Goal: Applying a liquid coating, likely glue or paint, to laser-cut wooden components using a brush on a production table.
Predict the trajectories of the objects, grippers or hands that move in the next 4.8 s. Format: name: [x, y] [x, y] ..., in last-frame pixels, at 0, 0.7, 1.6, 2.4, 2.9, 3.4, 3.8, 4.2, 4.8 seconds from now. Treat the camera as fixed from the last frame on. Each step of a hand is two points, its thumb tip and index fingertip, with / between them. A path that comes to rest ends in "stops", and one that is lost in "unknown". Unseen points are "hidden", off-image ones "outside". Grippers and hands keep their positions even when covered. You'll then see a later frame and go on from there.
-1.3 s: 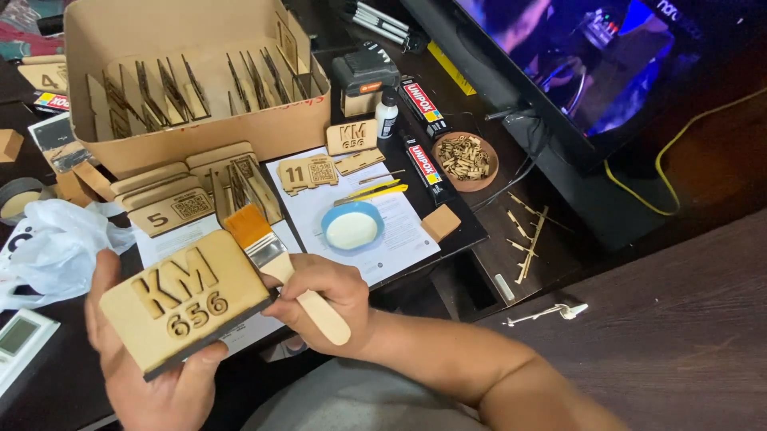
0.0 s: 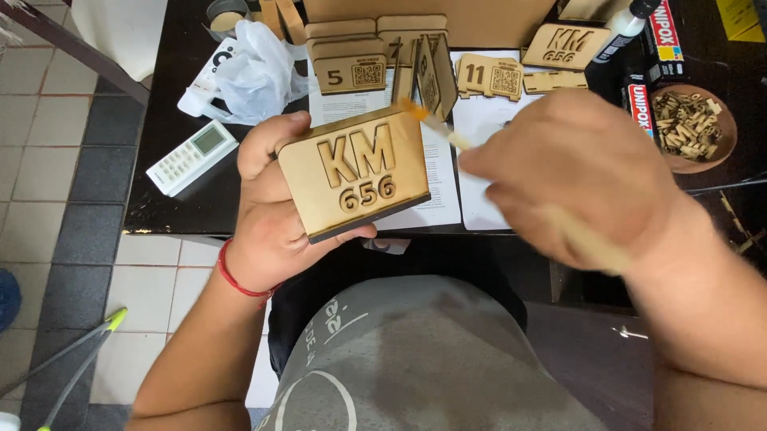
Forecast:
wooden KM 656 holder: [356, 174] [342, 193] [326, 106] [342, 117] stops
wooden KM 656 holder: hidden hidden [369, 175] [369, 175] [369, 175] [370, 176] [371, 174] [375, 179] [409, 197]
flat paintbrush with orange bristles: [503, 174] [570, 128] [520, 63] [560, 172] [552, 194] [533, 201] [526, 201] [524, 203] [525, 187]
left hand: [371, 227]/[362, 204] [349, 260]/[341, 218] [327, 147]/[318, 116] [303, 141]/[308, 145] [304, 202]/[328, 175] [310, 202]/[341, 184] [328, 210]/[340, 179] [333, 215]/[335, 187] [375, 241]/[362, 187]
right hand: [510, 188]/[471, 161] [555, 132]/[496, 121] [621, 114]/[560, 98] [570, 173]/[536, 168] [553, 203]/[537, 195] [536, 212]/[518, 204] [528, 213]/[508, 205] [526, 214]/[507, 206] [495, 227]/[515, 201]

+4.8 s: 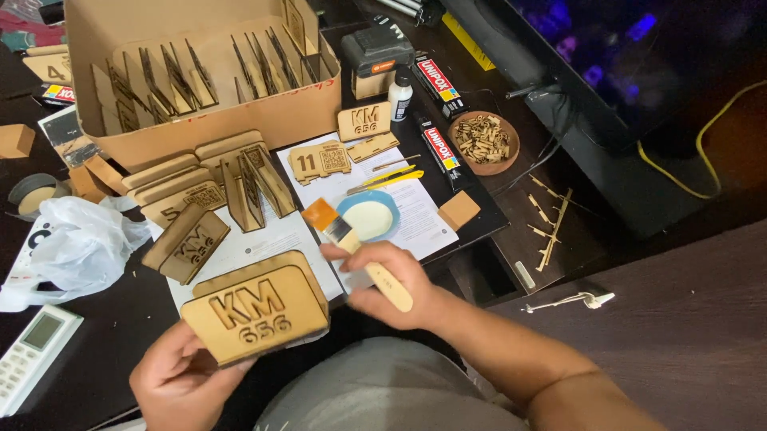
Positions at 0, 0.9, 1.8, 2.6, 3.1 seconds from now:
wooden KM 656 holder: [255, 309] [275, 336] [130, 375] [107, 405] [109, 405]
flat paintbrush with orange bristles: [357, 253] [339, 266] [422, 240] [280, 298] [259, 288]
left hand: [257, 355]/[224, 310] [261, 402]/[200, 325] [228, 386]/[97, 360] [184, 429]/[97, 361] [197, 420]/[101, 360]
right hand: [350, 295]/[353, 268] [332, 389]/[342, 286] [412, 248]/[415, 242] [261, 320]/[248, 288] [250, 322]/[240, 272]

